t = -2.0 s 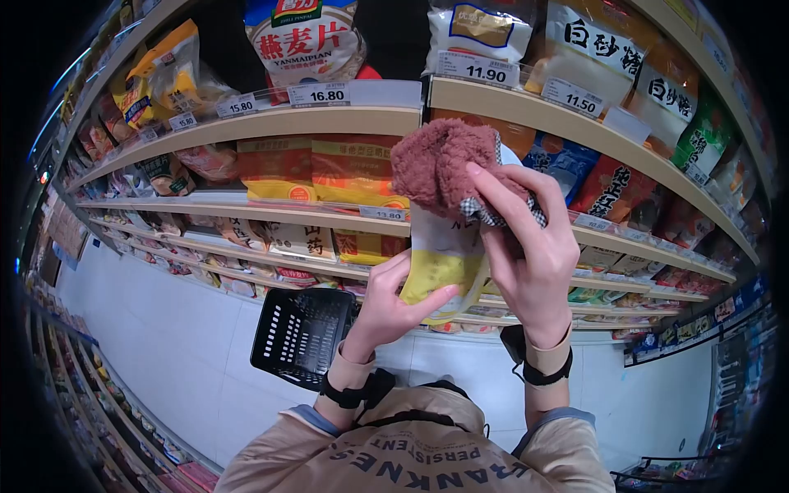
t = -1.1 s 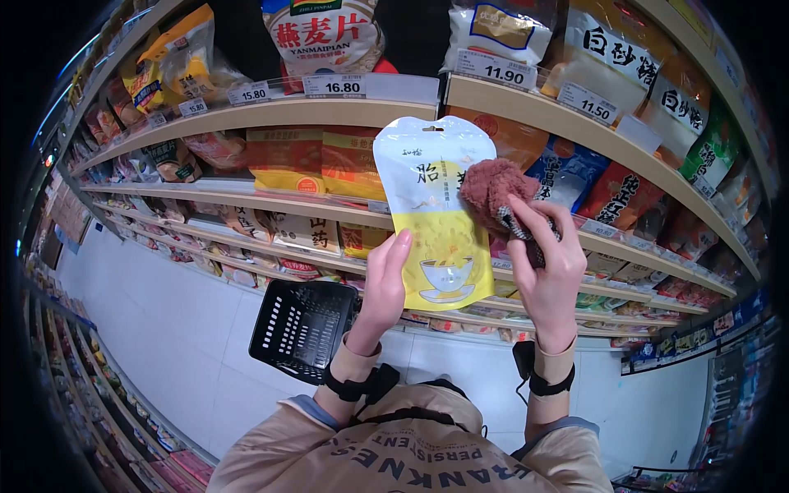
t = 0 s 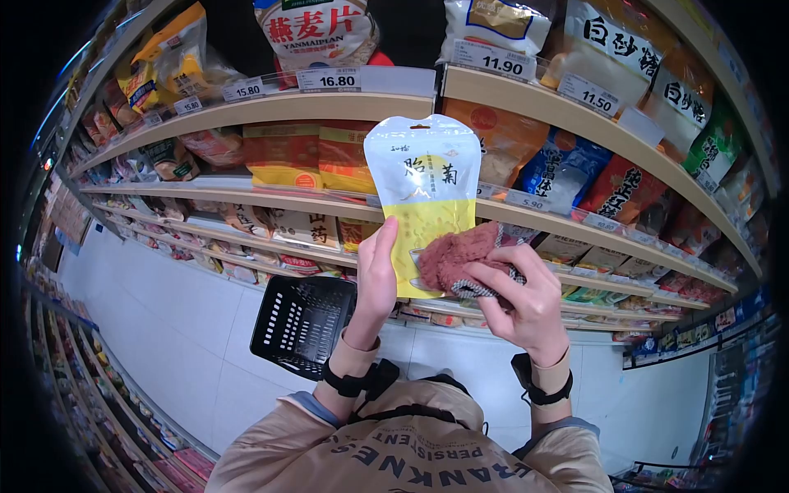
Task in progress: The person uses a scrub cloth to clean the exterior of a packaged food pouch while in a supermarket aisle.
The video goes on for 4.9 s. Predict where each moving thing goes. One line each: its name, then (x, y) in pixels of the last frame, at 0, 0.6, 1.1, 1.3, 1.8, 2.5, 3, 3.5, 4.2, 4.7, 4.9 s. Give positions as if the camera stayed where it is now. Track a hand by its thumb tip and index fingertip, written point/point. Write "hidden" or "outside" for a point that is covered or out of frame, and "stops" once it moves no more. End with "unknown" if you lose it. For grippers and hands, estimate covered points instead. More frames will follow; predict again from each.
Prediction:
yellow and white tea pouch: (428, 207) (429, 201) (444, 211) (445, 213) (422, 209) (444, 202) (445, 207) (460, 219) (471, 231) (469, 235) (458, 232)
reddish-brown scrub cloth: (466, 260) (512, 216) (498, 216) (497, 218) (501, 222) (502, 268) (494, 244) (516, 193) (498, 176) (493, 177) (529, 179)
left hand: (388, 218)/(420, 219) (383, 224)/(414, 220) (406, 227)/(396, 193) (412, 231)/(398, 193) (375, 224)/(438, 205) (389, 205)/(474, 192) (393, 225)/(454, 206) (421, 244)/(483, 232) (434, 252)/(481, 241) (429, 258)/(479, 245) (423, 254)/(488, 241)
right hand: (478, 298)/(464, 277) (513, 230)/(517, 217) (468, 250)/(488, 216) (462, 250)/(491, 219) (515, 252)/(532, 226) (505, 301)/(496, 275) (515, 273)/(512, 236) (538, 239)/(534, 196) (515, 231)/(508, 178) (509, 230)/(505, 182) (552, 220)/(553, 180)

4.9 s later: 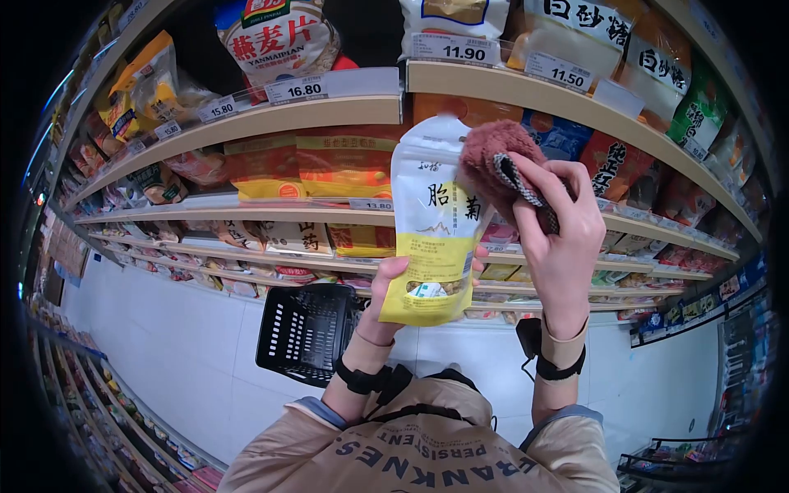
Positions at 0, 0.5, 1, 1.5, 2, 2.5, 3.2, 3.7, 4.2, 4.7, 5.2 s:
yellow and white tea pouch: (436, 227) (439, 226) (441, 229) (442, 227) (432, 215) (423, 207) (437, 216) (427, 214) (424, 212) (432, 210) (477, 191)
reddish-brown scrub cloth: (502, 166) (492, 178) (469, 176) (466, 172) (430, 242) (427, 279) (449, 194) (489, 188) (506, 175) (511, 189) (529, 269)
left hand: (401, 253)/(469, 233) (412, 255)/(467, 234) (408, 261)/(461, 239) (408, 258)/(465, 232) (378, 229)/(426, 209) (369, 215)/(444, 206) (375, 226)/(431, 209) (370, 221)/(453, 215) (375, 222)/(447, 211) (378, 223)/(436, 207) (431, 197)/(504, 186)
right hand: (531, 206)/(526, 165) (509, 215)/(504, 175) (493, 224)/(482, 178) (494, 217)/(477, 174) (454, 278)/(434, 247) (451, 310)/(429, 284) (474, 236)/(461, 197) (510, 214)/(505, 185) (526, 208)/(524, 172) (523, 222)/(522, 191) (542, 294)/(541, 273)

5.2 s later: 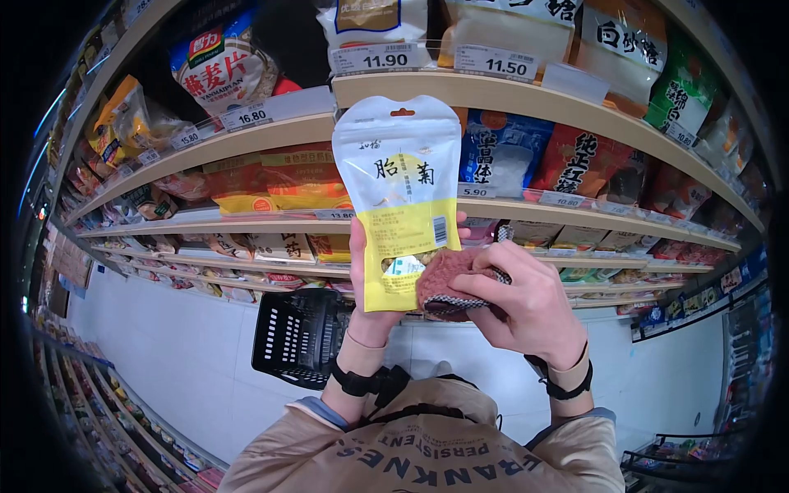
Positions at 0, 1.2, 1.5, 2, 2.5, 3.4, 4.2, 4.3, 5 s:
yellow and white tea pouch: (402, 203) (501, 224) (469, 207) (469, 213) (455, 222) (390, 286) (322, 294) (307, 293) (308, 293)
reddish-brown scrub cloth: (456, 282) (539, 190) (479, 276) (489, 253) (498, 233) (465, 334) (435, 298) (425, 292) (393, 287)
left hand: (351, 214)/(436, 194) (458, 227)/(503, 221) (415, 215)/(490, 205) (415, 225)/(486, 212) (458, 235)/(445, 199) (390, 286)/(383, 280) (317, 286)/(311, 283) (303, 288)/(299, 284) (306, 307)/(299, 300)
right hand: (475, 308)/(467, 287) (550, 217)/(546, 180) (499, 299)/(483, 276) (499, 278)/(492, 256) (508, 251)/(498, 222) (476, 330)/(466, 326) (448, 291)/(439, 284) (438, 282)/(430, 273) (405, 283)/(402, 272)

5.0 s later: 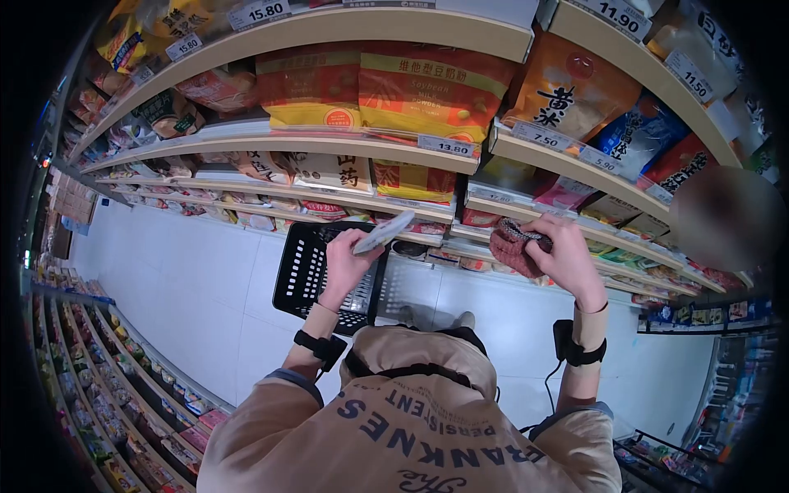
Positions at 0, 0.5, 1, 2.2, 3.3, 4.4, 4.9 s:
yellow and white tea pouch: (382, 234) (377, 259) (388, 265) (453, 315) (374, 324) (465, 322) (494, 314)
reddish-brown scrub cloth: (517, 246) (508, 245) (498, 261) (542, 359) (525, 349) (607, 340) (631, 329)
black plastic shopping basket: (329, 276) (329, 276) (329, 276) (329, 276) (442, 311) (517, 316) (543, 313)
left hand: (378, 251)/(370, 241) (381, 261)/(382, 249) (390, 251)/(394, 250) (466, 314)/(462, 303) (373, 322)/(374, 314) (476, 320)/(471, 313) (513, 312)/(504, 306)
right hand: (533, 244)/(528, 231) (524, 240)/(517, 229) (514, 256)/(506, 245) (552, 354)/(546, 345) (531, 337)/(534, 328) (615, 328)/(616, 321) (642, 321)/(640, 315)

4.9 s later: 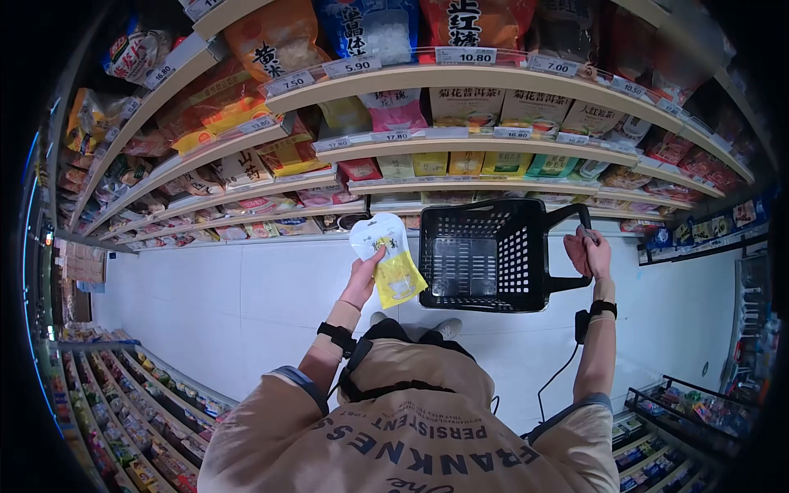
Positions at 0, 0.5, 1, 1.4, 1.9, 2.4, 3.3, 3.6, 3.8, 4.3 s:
yellow and white tea pouch: (390, 259) (386, 219) (427, 241) (443, 256) (454, 245) (461, 239) stops
reddish-brown scrub cloth: (577, 250) (556, 248) (449, 257) (471, 266) (473, 253) (473, 276) (448, 241) (449, 246) (451, 256) (452, 261)
left hand: (385, 249)/(387, 247) (377, 211)/(380, 208) (422, 242)/(424, 234) (428, 261)/(425, 246) (413, 281)/(413, 279) (445, 257)/(445, 254) (326, 130)/(320, 130) (346, 118)/(331, 106) (351, 117)/(334, 107) (352, 112)/(342, 96)
right hand: (587, 238)/(586, 231) (554, 236)/(559, 237) (446, 238)/(454, 229) (473, 246)/(475, 250) (473, 237)/(475, 237) (472, 265)/(477, 265) (444, 225)/(453, 225) (444, 233)/(454, 231) (447, 242)/(459, 241) (448, 245)/(458, 245)

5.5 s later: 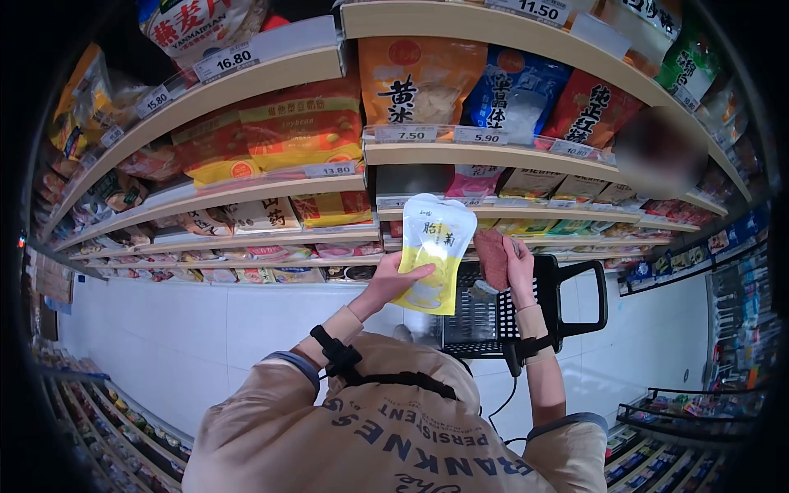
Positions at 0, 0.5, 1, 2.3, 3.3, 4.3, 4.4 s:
reddish-brown scrub cloth: (492, 258) (504, 208) (475, 164) (434, 109) (478, 121) (483, 129) (486, 130)
yellow and white tea pouch: (433, 255) (446, 170) (411, 144) (342, 107) (396, 105) (409, 109) (412, 110)
left hand: (435, 268)/(433, 261) (449, 195)/(444, 181) (415, 175)/(407, 154) (294, 148)/(301, 142) (341, 150)/(341, 145) (359, 157)/(357, 152) (361, 155)/(358, 150)
right hand: (502, 236)/(499, 234) (505, 178)/(498, 157) (447, 166)/(460, 130) (408, 118)/(421, 84) (459, 124)/(461, 89) (467, 128)/(465, 98) (471, 129)/(468, 99)

